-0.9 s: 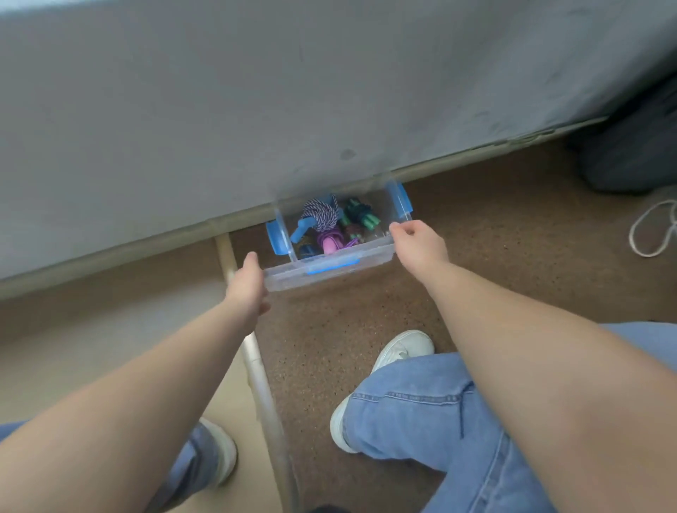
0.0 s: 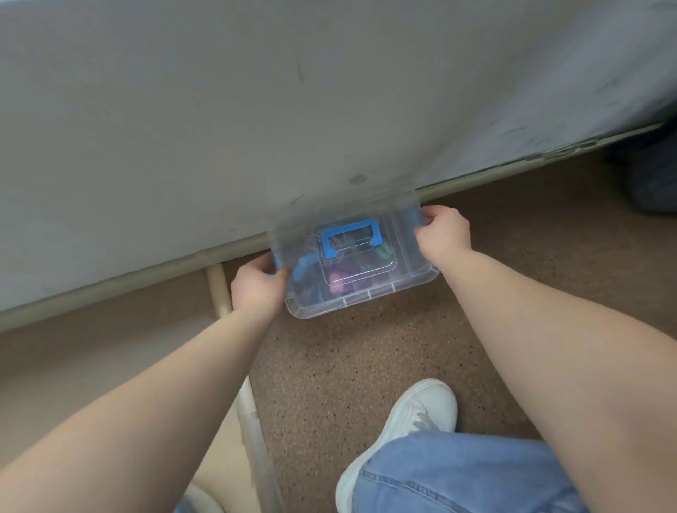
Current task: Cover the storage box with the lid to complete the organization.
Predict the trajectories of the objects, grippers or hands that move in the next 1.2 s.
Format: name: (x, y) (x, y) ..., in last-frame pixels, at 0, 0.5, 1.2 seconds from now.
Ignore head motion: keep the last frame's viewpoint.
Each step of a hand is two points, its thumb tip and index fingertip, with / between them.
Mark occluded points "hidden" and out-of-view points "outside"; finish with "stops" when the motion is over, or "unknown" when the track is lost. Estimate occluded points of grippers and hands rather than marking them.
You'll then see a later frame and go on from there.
clear plastic lid with blue handle: (352, 255) (351, 255) (321, 263)
left hand: (287, 265)/(284, 256) (291, 263)/(263, 264) (256, 285)/(258, 293)
right hand: (422, 226)/(416, 215) (412, 227)/(435, 206) (393, 245)/(390, 227)

